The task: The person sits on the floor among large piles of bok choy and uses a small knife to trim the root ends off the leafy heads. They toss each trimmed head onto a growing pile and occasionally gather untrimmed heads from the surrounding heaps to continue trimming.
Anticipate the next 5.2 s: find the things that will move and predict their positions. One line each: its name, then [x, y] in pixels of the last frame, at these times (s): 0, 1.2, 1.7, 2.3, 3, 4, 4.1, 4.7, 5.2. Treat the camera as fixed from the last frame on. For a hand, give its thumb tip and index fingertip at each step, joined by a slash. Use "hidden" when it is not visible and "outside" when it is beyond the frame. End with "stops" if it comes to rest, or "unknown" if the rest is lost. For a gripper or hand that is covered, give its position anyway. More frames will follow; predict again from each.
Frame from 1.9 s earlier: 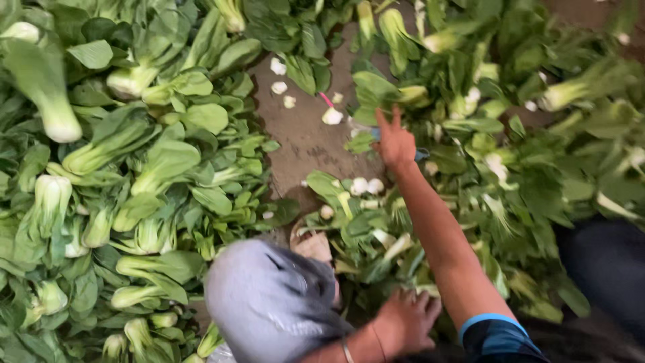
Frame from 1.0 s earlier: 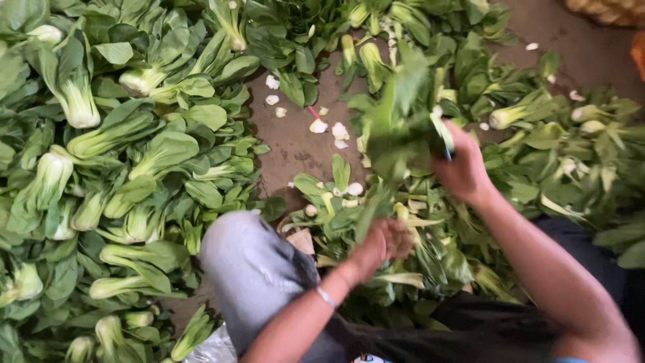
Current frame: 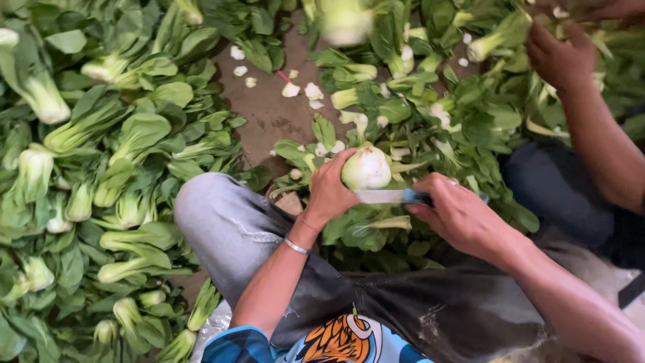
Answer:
small knife with blue handle: [403, 197] [442, 152] [421, 181] [469, 150] [424, 143] [394, 185] [398, 189] [457, 177] [460, 149]
large bok choy head: [367, 179] [375, 207] [390, 190] [430, 184] [93, 75] hidden hidden hidden hidden
slender bok choy head: hidden [259, 140] [259, 140] [259, 140] [259, 140] [243, 117] [248, 118] [339, 121] [408, 166]
left hand: [377, 190]/[358, 148] [378, 235]/[378, 182] [379, 203]/[365, 183] [410, 218]/[403, 171] [55, 93]/[92, 95] [266, 111]/[223, 111] [266, 123]/[227, 114] [312, 120]/[318, 100] [391, 195]/[388, 125]
right hand: [415, 211]/[421, 190] [448, 163]/[457, 150] [386, 209]/[400, 163] [452, 159]/[452, 160] [412, 154]/[409, 147] [382, 197]/[380, 184] [386, 200]/[385, 186] [459, 132]/[445, 130] [425, 172]/[438, 137]

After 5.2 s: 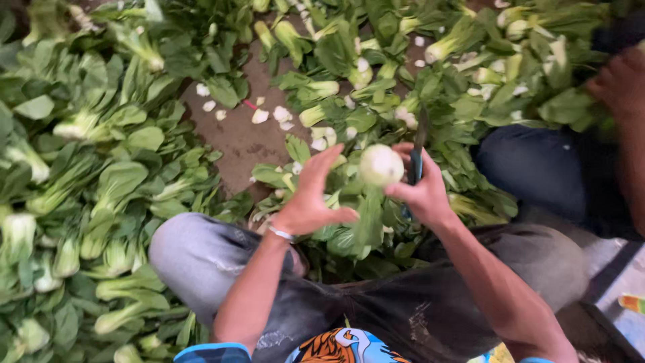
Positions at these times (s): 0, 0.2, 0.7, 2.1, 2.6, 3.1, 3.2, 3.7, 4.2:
small knife with blue handle: [416, 159] [392, 186] [360, 216] [363, 216] [365, 203] [389, 185] [397, 177] [370, 180] [353, 189]
slender bok choy head: [376, 182] [360, 203] [341, 201] [350, 224] [348, 211] [361, 189] [358, 184] [290, 197] hidden
left hand: [357, 215]/[341, 149] [375, 223]/[362, 160] [351, 215]/[333, 172] [355, 245]/[349, 199] [358, 250]/[334, 187] [362, 224]/[337, 174] [362, 215]/[337, 168] [282, 186]/[249, 197] outside
right hand: [387, 187]/[395, 150] [364, 222]/[369, 177] [359, 229]/[363, 204] [366, 228]/[380, 211] [349, 229]/[362, 190] [371, 204]/[372, 177] [382, 196]/[382, 169] [368, 201]/[375, 169] [354, 201]/[356, 189]

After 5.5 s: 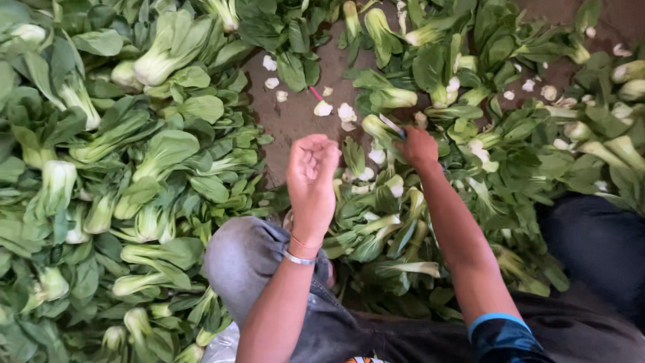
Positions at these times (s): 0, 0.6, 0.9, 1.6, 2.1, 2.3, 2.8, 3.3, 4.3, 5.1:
small knife with blue handle: [400, 132] [406, 148] [454, 199] [453, 286] [441, 288] [450, 288] [456, 284] [484, 253] [443, 290] [455, 292]
small bok choy head: [383, 132] [368, 152] [400, 157] [406, 232] [407, 244] [401, 245] [403, 251] [407, 245] [408, 249] [411, 267]
left hand: [333, 149]/[325, 140] [338, 156]/[329, 153] [407, 174]/[399, 156] [436, 265]/[426, 227] [429, 271]/[426, 238] [426, 269]/[421, 243] [432, 272]/[426, 251] [438, 285]/[419, 238] [428, 276]/[423, 245] [432, 293]/[428, 264]
right hand: [391, 143]/[401, 126] [388, 154]/[390, 152] [426, 211]/[433, 190] [445, 300]/[466, 280] [433, 301]/[456, 284] [441, 300]/[463, 281] [443, 299]/[463, 278] [478, 265]/[484, 246] [431, 302]/[462, 288] [445, 300]/[478, 293]

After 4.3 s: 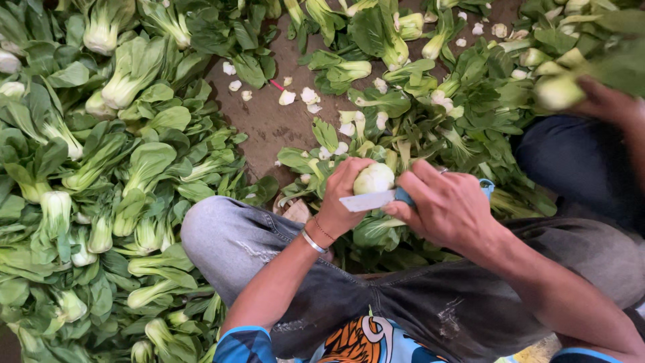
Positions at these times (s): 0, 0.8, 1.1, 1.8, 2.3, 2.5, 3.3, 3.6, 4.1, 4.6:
small knife with blue handle: [395, 197] [406, 196] [429, 167] [485, 157] [460, 122] [475, 97] [380, 95] [362, 80] [365, 86] [427, 85]
small bok choy head: [374, 184] [376, 196] [374, 186] [328, 164] hidden hidden hidden hidden hidden hidden
leafy bok choy head: [341, 71] [341, 71] [341, 71] [341, 71] [341, 71] [341, 71] [341, 71] [341, 71] [336, 79] [390, 103]
left hand: [388, 195]/[372, 164] [388, 205]/[373, 174] [397, 208]/[377, 139] [328, 151]/[334, 149] outside outside/[285, 276] [313, 213]/[344, 164] [243, 202]/[267, 160] [363, 176]/[378, 135] [501, 264]/[506, 161]
right hand: [385, 208]/[412, 191] [398, 204]/[428, 192] [439, 170]/[444, 189] [458, 104]/[483, 118] [475, 95]/[453, 128] [488, 80]/[461, 102] [376, 98]/[378, 89] [360, 85]/[361, 64] [359, 103]/[368, 78] [416, 107]/[426, 72]

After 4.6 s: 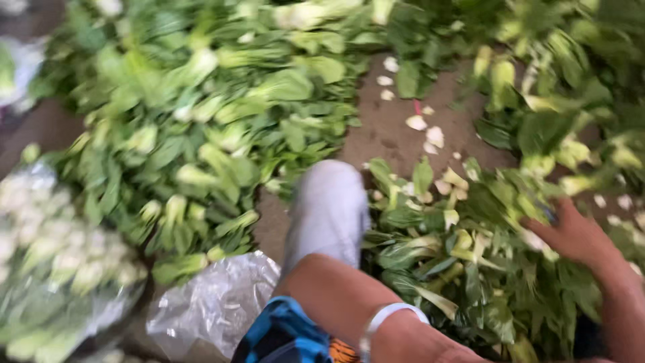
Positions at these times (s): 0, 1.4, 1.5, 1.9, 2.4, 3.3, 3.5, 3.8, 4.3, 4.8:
small knife with blue handle: [547, 214] [510, 271] [506, 272] [500, 281] [558, 293] [562, 292] [564, 282] [544, 269] [532, 217] [524, 121]
leafy bok choy head: [509, 202] [520, 241] [520, 245] [520, 267] [507, 286] [434, 211] [352, 98] hidden hidden hidden
large bok choy head: [544, 141] [544, 141] [544, 141] [544, 141] [544, 141] [544, 141] [544, 141] [544, 141] [544, 141] [558, 100]
left hand: outside/[639, 352] [496, 250]/[504, 210] [493, 254]/[503, 215] [490, 261]/[496, 227] [483, 265]/[483, 234] [440, 184]/[431, 190] [320, 114]/[325, 102] [252, 84]/[259, 64] [407, 146]/[397, 119] [428, 150]/[427, 134]
right hand: [522, 222]/[554, 202] [497, 282]/[528, 277] [495, 282]/[523, 278] [489, 290]/[511, 290] [539, 293]/[560, 300] [575, 271]/[568, 277] [578, 268]/[570, 273] [544, 259]/[537, 266] [518, 214]/[532, 219] [514, 127]/[541, 107]

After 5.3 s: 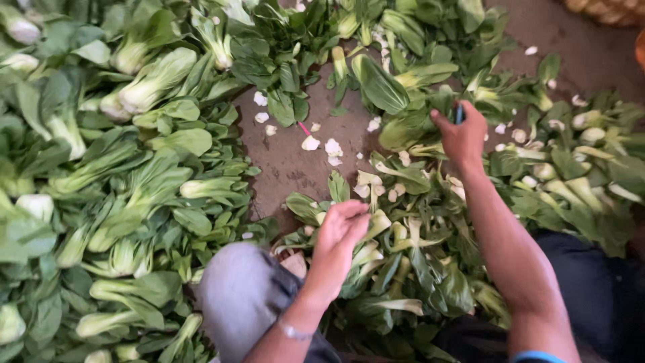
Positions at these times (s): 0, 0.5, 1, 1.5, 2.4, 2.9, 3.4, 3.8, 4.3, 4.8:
small knife with blue handle: [459, 114] [457, 328] [437, 317] [431, 321] [433, 325] [470, 291] [452, 312] [466, 312] [493, 252] [468, 249]
large bok choy head: [415, 123] [372, 231] [396, 278] [407, 291] [406, 306] [400, 301] [412, 320] [420, 317] [447, 283] [295, 212]
left hand: [361, 219]/[361, 203] [343, 203]/[355, 184] [414, 292]/[385, 230] [425, 303]/[395, 251] [420, 314]/[391, 279] [419, 320]/[384, 266] [409, 353]/[406, 271] [393, 294]/[403, 255] [439, 296]/[423, 245] [263, 201]/[287, 185]
right hand: [433, 114]/[454, 118] [444, 326]/[436, 309] [445, 335]/[453, 314] [435, 336]/[440, 319] [438, 346]/[453, 331] [475, 302]/[492, 288] [407, 347]/[429, 273] [416, 344]/[437, 278] [461, 260]/[460, 243] [445, 256]/[443, 242]

